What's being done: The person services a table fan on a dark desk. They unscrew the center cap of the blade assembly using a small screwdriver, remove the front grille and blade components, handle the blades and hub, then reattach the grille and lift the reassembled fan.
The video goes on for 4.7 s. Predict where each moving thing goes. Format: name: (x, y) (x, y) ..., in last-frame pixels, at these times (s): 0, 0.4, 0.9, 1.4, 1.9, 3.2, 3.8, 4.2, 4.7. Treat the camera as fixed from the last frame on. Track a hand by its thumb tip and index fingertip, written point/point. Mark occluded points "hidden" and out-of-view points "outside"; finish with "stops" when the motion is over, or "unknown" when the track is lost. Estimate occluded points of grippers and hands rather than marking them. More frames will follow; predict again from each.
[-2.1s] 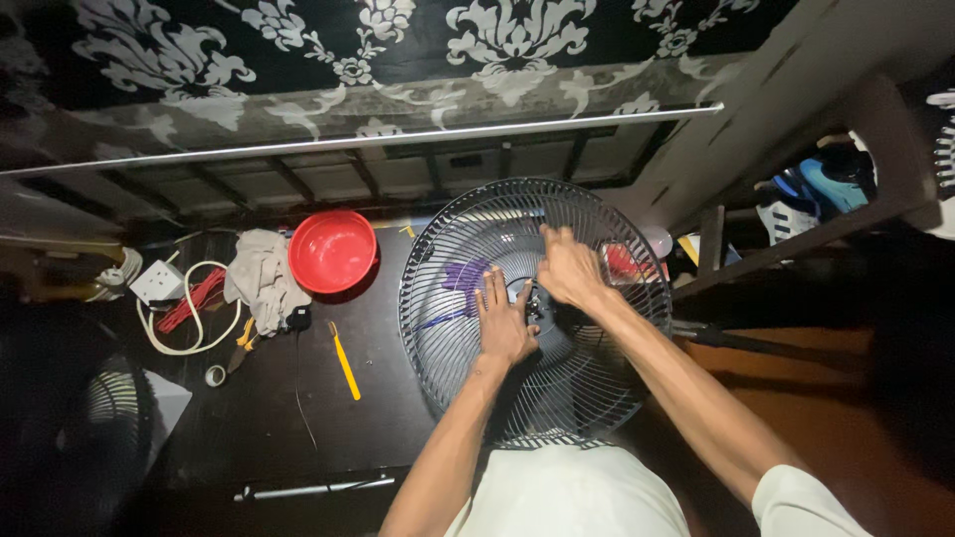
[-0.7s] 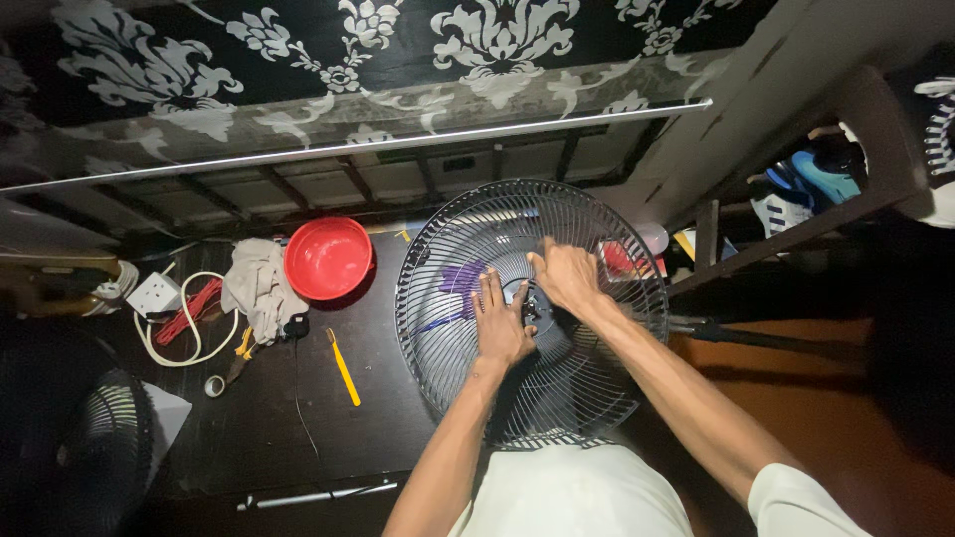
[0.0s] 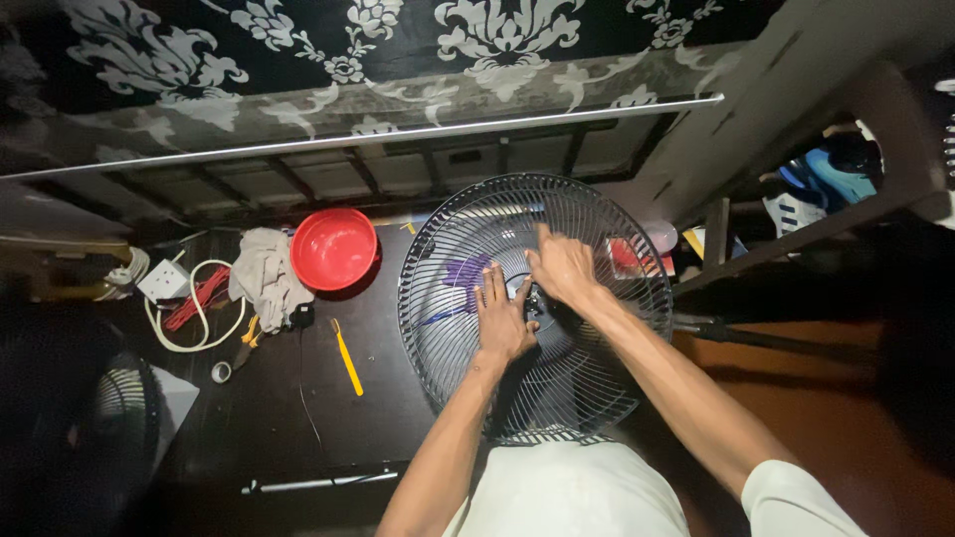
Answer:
black fan with round wire grille: (534, 304) (533, 302) (532, 296) (529, 300) (531, 308) (529, 354) (533, 348) (533, 355) (538, 343)
small black-handled screwdriver: hidden hidden hidden hidden (587, 293) (475, 428) (474, 361) (491, 369) (488, 361)
left hand: (537, 327)/(528, 274) (536, 319)/(527, 277) (538, 335)/(520, 284) (539, 340)/(517, 291) (541, 332)/(537, 291) (479, 422)/(483, 431) (481, 364)/(482, 372) (497, 368)/(495, 376) (495, 359)/(487, 362)
right hand: (529, 254)/(540, 232) (528, 266)/(532, 237) (516, 262)/(520, 229) (522, 254)/(527, 232) (604, 289)/(599, 296) (530, 375)/(532, 362) (523, 342)/(539, 329) (522, 344)/(546, 334) (525, 339)/(553, 342)

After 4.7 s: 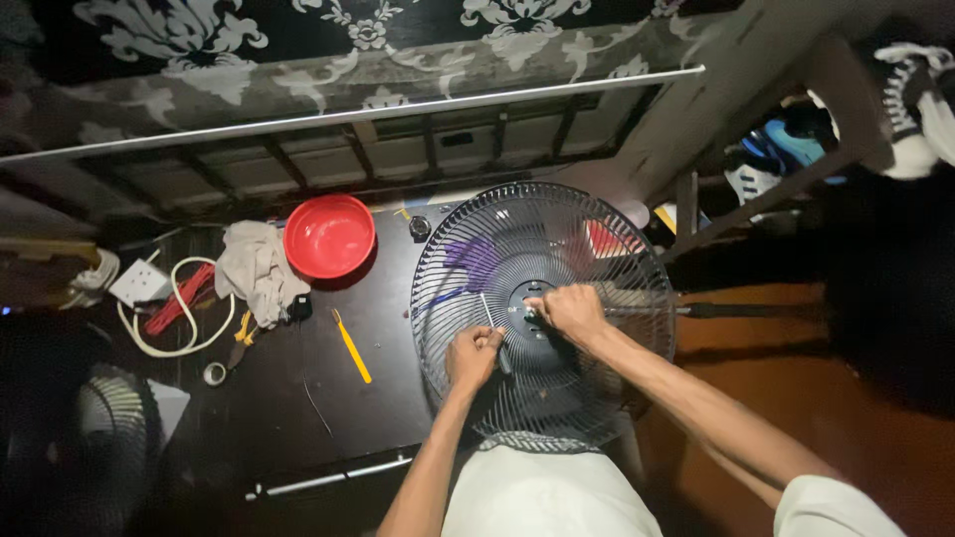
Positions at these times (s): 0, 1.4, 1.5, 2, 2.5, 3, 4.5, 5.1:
small black-handled screwdriver: (494, 331) (491, 340) (492, 341) (492, 341) (493, 340) (490, 342) (404, 357) (416, 361)
left hand: (502, 328)/(492, 333) (498, 337)/(497, 348) (498, 338)/(496, 349) (498, 337)/(495, 349) (497, 339)/(495, 346) (494, 338)/(490, 346) (423, 351)/(414, 357) (413, 304)/(411, 299)
right hand: (528, 306)/(554, 308) (524, 311)/(542, 292) (540, 314)/(534, 287) (518, 305)/(538, 296) (530, 307)/(545, 291) (515, 300)/(540, 288) (474, 347)/(477, 335) (511, 375)/(514, 364)

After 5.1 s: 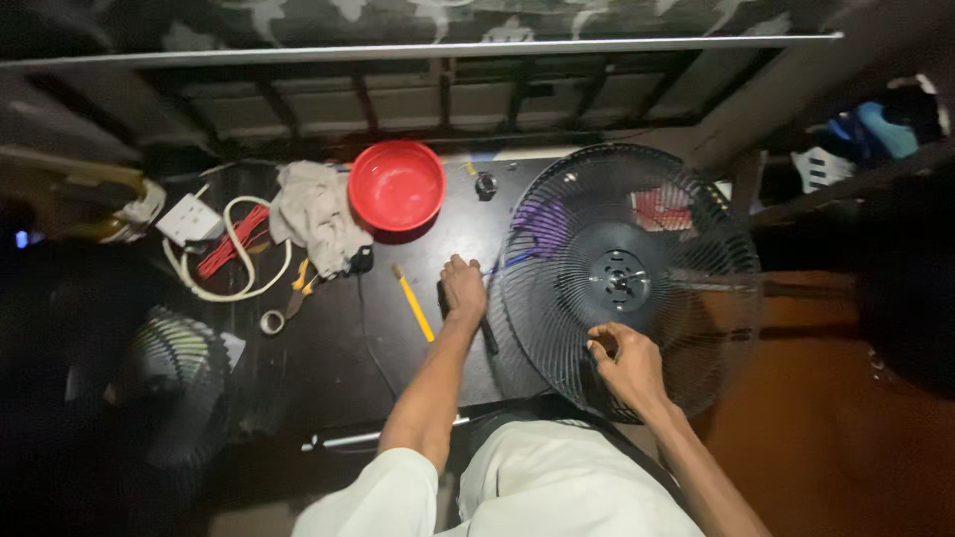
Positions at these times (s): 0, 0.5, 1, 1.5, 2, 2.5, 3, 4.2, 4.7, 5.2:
blue toothbrush: (504, 263) (453, 288) (542, 324) (632, 310) (617, 295) (621, 288) (632, 288) (623, 288) (638, 283) (635, 283)
left hand: (476, 264)/(474, 259) (429, 305)/(423, 295) (542, 304)/(545, 294) (600, 294)/(590, 267) (596, 314)/(601, 272) (594, 318)/(602, 271) (597, 316)/(604, 271) (599, 315)/(596, 271) (600, 316)/(606, 269) (612, 278)/(609, 267)
right hand: (593, 345)/(595, 334) (578, 323)/(581, 309) (608, 313)/(581, 302) (647, 320)/(630, 318) (631, 305)/(626, 290) (636, 301)/(628, 283) (651, 302)/(650, 297) (644, 302)/(639, 288) (666, 296)/(660, 283) (661, 299)/(653, 287)

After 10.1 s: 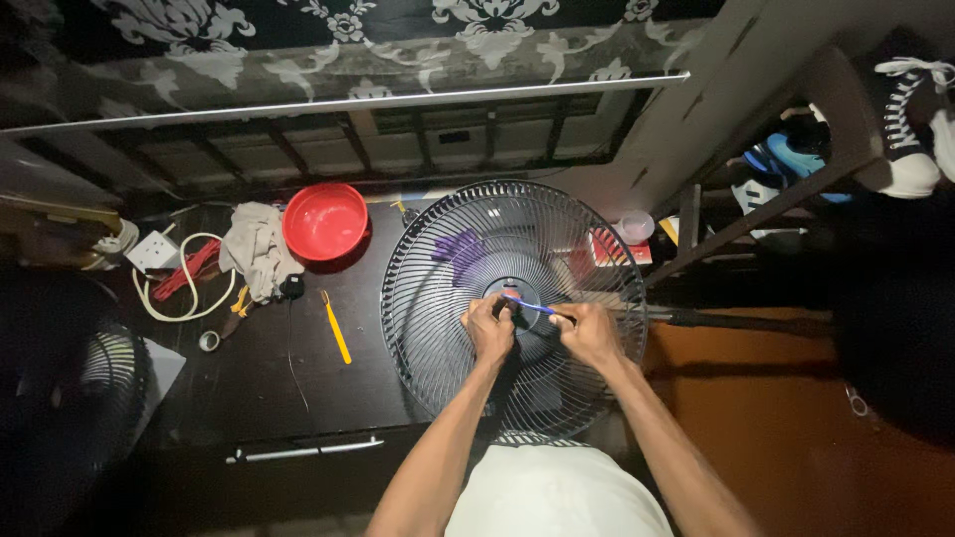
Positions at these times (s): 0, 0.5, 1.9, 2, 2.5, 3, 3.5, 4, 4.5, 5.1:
blue toothbrush: (540, 309) (532, 310) (559, 310) (559, 301) (533, 318) (532, 315) (545, 324) (539, 315) stops
right hand: (555, 316)/(552, 304) (548, 320)/(543, 310) (569, 317)/(568, 305) (566, 309)/(562, 303) (536, 324)/(534, 343) (537, 319)/(536, 341) (550, 322)/(553, 347) (546, 315)/(554, 340) (544, 316)/(553, 338) (552, 327)/(556, 335)

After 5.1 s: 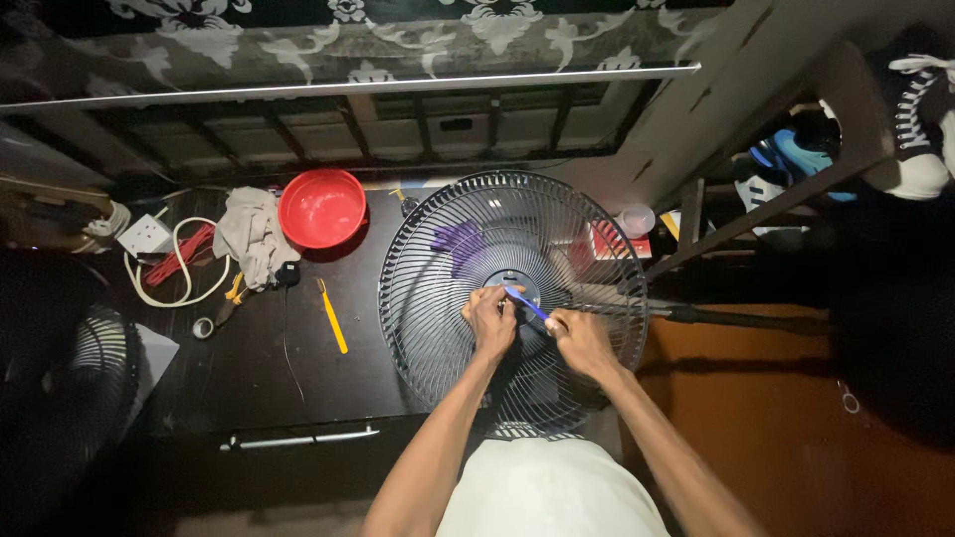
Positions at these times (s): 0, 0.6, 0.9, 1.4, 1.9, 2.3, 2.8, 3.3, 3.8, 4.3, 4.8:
blue toothbrush: (539, 312) (558, 299) (530, 313) (519, 299) (514, 305) (516, 307) (515, 318) (530, 328) (534, 320) (536, 305) (537, 295)
left hand: (515, 299)/(518, 288) (517, 295)/(519, 290) (518, 302)/(517, 282) (493, 327)/(472, 291) (503, 363)/(480, 318) (501, 363)/(484, 317) (483, 335)/(475, 312) (516, 300)/(520, 284) (519, 286)/(513, 284) (511, 280)/(496, 264) (503, 282)/(487, 269)
right hand: (551, 321)/(555, 329) (565, 314)/(566, 317) (546, 322)/(545, 324) (527, 308)/(526, 328) (514, 307)/(514, 324) (520, 316)/(519, 337) (509, 325)/(506, 341) (528, 343)/(526, 361) (541, 325)/(543, 321) (547, 313)/(546, 306) (548, 303)/(552, 294)

